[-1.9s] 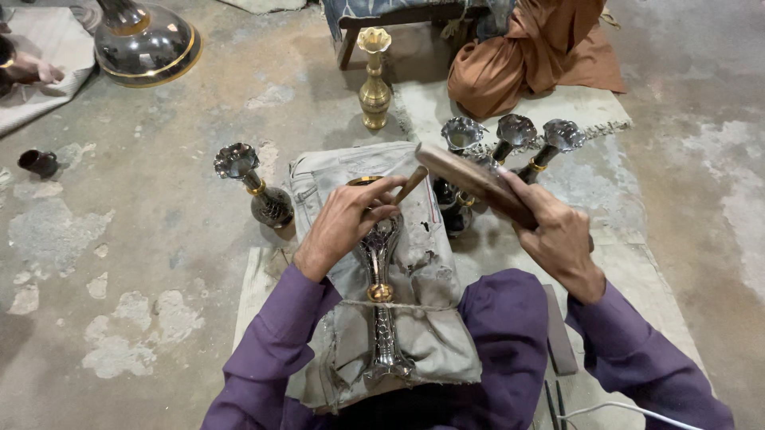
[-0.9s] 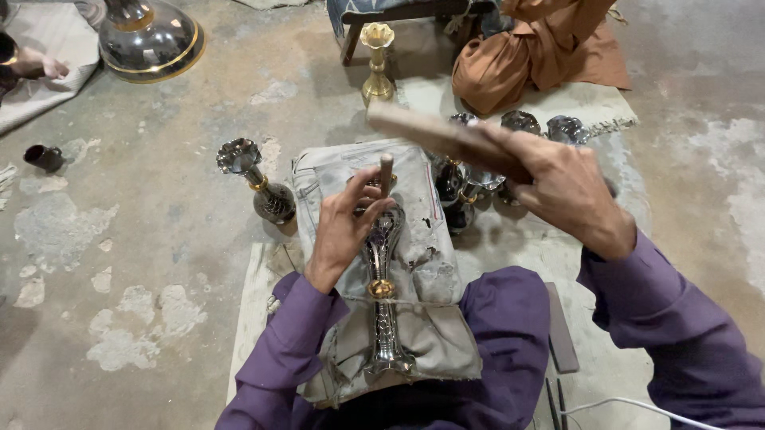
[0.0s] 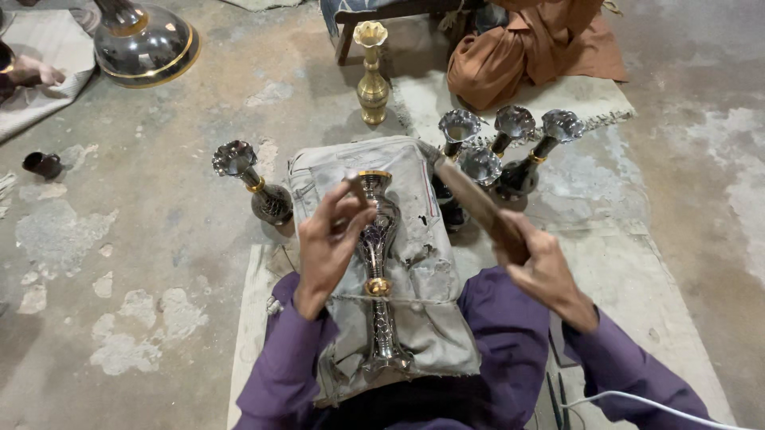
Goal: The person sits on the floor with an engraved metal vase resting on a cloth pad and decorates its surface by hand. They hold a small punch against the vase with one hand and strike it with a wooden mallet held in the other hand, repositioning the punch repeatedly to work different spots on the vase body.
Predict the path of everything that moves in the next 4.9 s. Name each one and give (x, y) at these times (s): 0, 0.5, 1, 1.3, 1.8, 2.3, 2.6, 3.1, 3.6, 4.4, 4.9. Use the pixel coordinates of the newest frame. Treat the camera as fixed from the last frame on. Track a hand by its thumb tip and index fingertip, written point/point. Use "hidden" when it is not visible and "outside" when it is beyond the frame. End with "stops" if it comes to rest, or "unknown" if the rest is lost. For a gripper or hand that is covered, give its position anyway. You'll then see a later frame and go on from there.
long wooden mallet: (493, 220) (395, 367) (380, 379) (381, 384) (458, 313) (462, 226) (461, 225) (478, 207) (478, 198) (479, 211) (459, 176)
small engraving punch: (361, 196) (346, 290) (340, 283) (342, 285) (331, 257) (375, 221) (379, 217) (378, 220) (391, 223) (390, 223) (359, 222)
left hand: (370, 212)/(361, 180) (366, 300)/(346, 280) (359, 291)/(337, 272) (361, 294)/(340, 276) (346, 268)/(318, 236) (379, 239)/(370, 205) (380, 236)/(373, 203) (380, 238)/(376, 205) (387, 239)/(389, 206) (387, 240)/(386, 206) (373, 239)/(352, 209)
right hand: (497, 253)/(491, 217) (424, 368)/(401, 341) (424, 378)/(399, 352) (407, 371)/(386, 354) (441, 333)/(444, 303) (466, 287)/(477, 241) (478, 255)/(479, 213) (505, 223)/(484, 185) (498, 234)/(499, 179) (505, 224)/(484, 179) (478, 175)/(424, 151)

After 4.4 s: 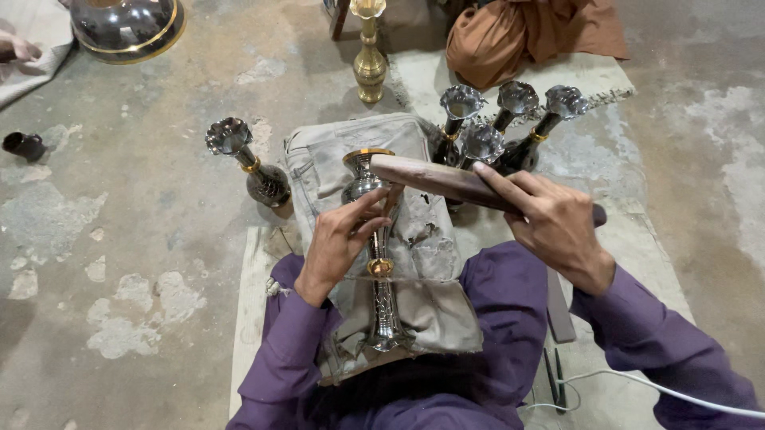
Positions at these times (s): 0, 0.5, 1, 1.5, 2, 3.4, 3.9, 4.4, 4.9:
long wooden mallet: (480, 190) (462, 153) (432, 154) (472, 183) (450, 158) (474, 209) (469, 171) (442, 166) (457, 170)
small engraving punch: (390, 203) (358, 203) (352, 209) (373, 202) (374, 202) (409, 215) (383, 201) (354, 219) (368, 213)
left hand: (387, 220)/(386, 186) (372, 219)/(351, 189) (370, 220)/(343, 195) (382, 220)/(368, 188) (383, 219)/(373, 187) (397, 233)/(410, 196) (380, 221)/(377, 189) (370, 226)/(347, 204) (378, 226)/(364, 196)
right hand: (506, 203)/(486, 157) (480, 153)/(427, 127) (452, 153)/(407, 124) (498, 194)/(455, 160) (492, 192)/(460, 133) (501, 229)/(486, 190) (491, 174)/(451, 144) (440, 165)/(397, 143) (486, 174)/(443, 140)

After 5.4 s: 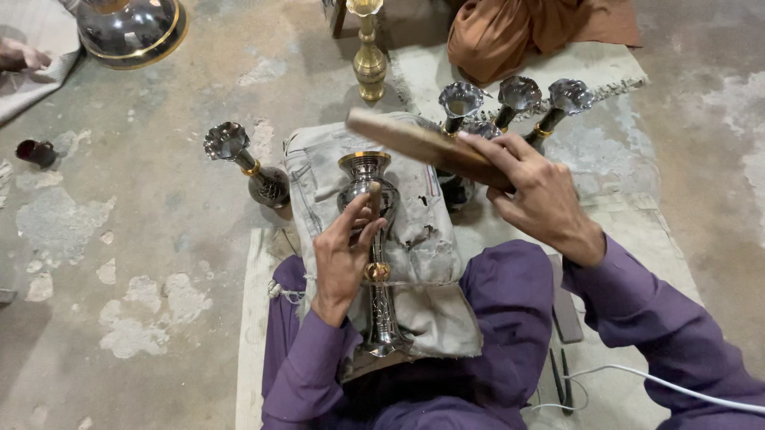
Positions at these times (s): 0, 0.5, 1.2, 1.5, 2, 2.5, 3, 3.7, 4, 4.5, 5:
long wooden mallet: (454, 155) (460, 152) (480, 166) (492, 162) (508, 201) (480, 265) (392, 345) (478, 256) (453, 210) (446, 172) (427, 160)
small engraving punch: (375, 204) (383, 204) (390, 205) (393, 204) (417, 221) (351, 219) (345, 259) (329, 218) (349, 203) (352, 205) (349, 211)
left hand: (382, 221)/(371, 189) (384, 223)/(380, 191) (387, 225)/(388, 191) (389, 225)/(389, 189) (403, 235)/(418, 205) (363, 235)/(350, 203) (363, 268)/(342, 251) (347, 234)/(325, 208) (364, 222)/(344, 191) (367, 224)/(348, 194) (364, 225)/(338, 196)
right hand: (494, 186)/(467, 132) (487, 189)/(468, 126) (501, 204)/(490, 147) (494, 207)/(492, 152) (493, 237)/(498, 211) (469, 282)/(471, 264) (419, 344)/(409, 322) (445, 297)/(457, 289) (443, 281)/(445, 260) (477, 190)/(450, 148) (439, 162)/(398, 127)

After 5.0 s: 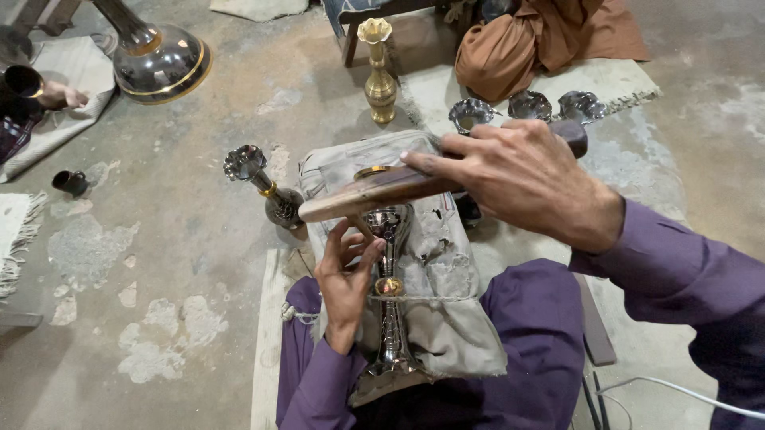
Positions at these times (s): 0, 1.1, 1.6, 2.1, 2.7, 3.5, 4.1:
long wooden mallet: (440, 174) (475, 176) (436, 178) (463, 189) (508, 207) (439, 291) (413, 379)
small engraving punch: (363, 229) (364, 230) (371, 227) (386, 219) (420, 237) (340, 265) (343, 275)
left hand: (378, 243)/(352, 215) (381, 243)/(358, 217) (386, 243)/(364, 213) (390, 241)/(382, 207) (410, 254)/(424, 220) (356, 281)/(336, 253) (364, 286)/(341, 265)
right hand: (452, 176)/(410, 143) (485, 180)/(448, 151) (473, 183)/(432, 150) (499, 207)/(460, 159) (493, 244)/(499, 218) (451, 321)/(442, 289) (413, 383)/(398, 366)

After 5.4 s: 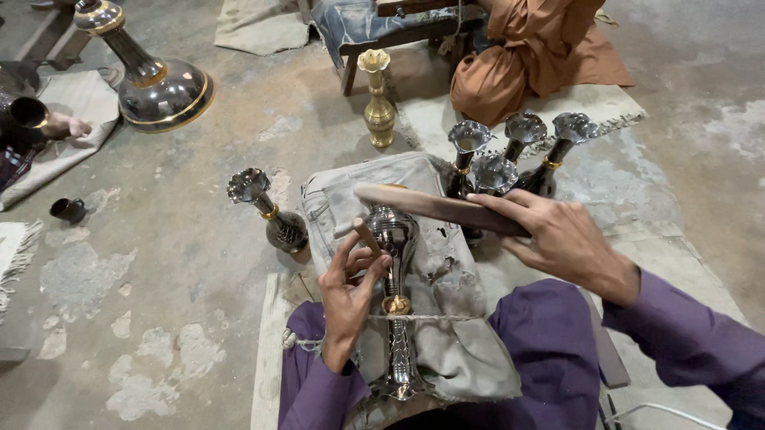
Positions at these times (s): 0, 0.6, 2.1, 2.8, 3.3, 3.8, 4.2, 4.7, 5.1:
long wooden mallet: (466, 214) (431, 190) (432, 181) (494, 199) (485, 235) (524, 240) (499, 266) (564, 275) (487, 186)
small engraving punch: (371, 241) (362, 248) (373, 245) (404, 236) (419, 243) (430, 254) (436, 258) (336, 216) (367, 197)
left hand: (383, 260)/(363, 226) (379, 264)/(355, 237) (388, 261)/(365, 233) (399, 257)/(400, 221) (411, 265)/(416, 229) (417, 273)/(434, 236) (415, 271)/(434, 244) (351, 231)/(331, 203) (382, 212)/(358, 183)
right hand: (495, 241)/(478, 198) (455, 194)/(416, 167) (480, 202)/(445, 165) (519, 240)/(508, 181) (513, 264)/(505, 213) (516, 279)/(523, 255) (511, 290)/(513, 263) (469, 317)/(479, 302) (503, 242)/(507, 198)

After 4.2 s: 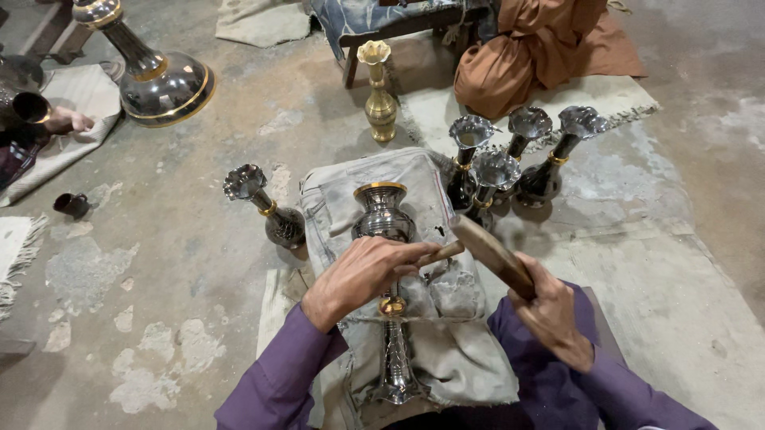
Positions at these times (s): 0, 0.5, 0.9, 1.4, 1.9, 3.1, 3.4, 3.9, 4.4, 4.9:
long wooden mallet: (502, 263) (568, 274) (490, 182) (442, 131) (448, 118) (510, 210) (504, 225) (506, 127) (437, 112) (454, 128)
small engraving punch: (436, 256) (334, 213) (366, 193) (365, 197) (385, 188) (439, 203) (399, 179) (399, 181) (382, 187) (385, 191)
left hand: (415, 269)/(434, 241) (350, 228)/(330, 200) (381, 209)/(357, 179) (381, 210)/(356, 183) (396, 208)/(381, 176) (419, 219)/(437, 186) (402, 205)/(400, 164) (402, 206)/(396, 167) (396, 204)/(379, 175) (399, 208)/(381, 180)
right hand: (514, 287)/(517, 260) (470, 316)/(479, 301) (505, 240)/(510, 195) (499, 156)/(463, 97) (503, 159)/(473, 89) (527, 252)/(536, 203) (529, 255)/(509, 201) (544, 168)/(519, 96) (496, 138)/(446, 80) (491, 144)/(445, 97)

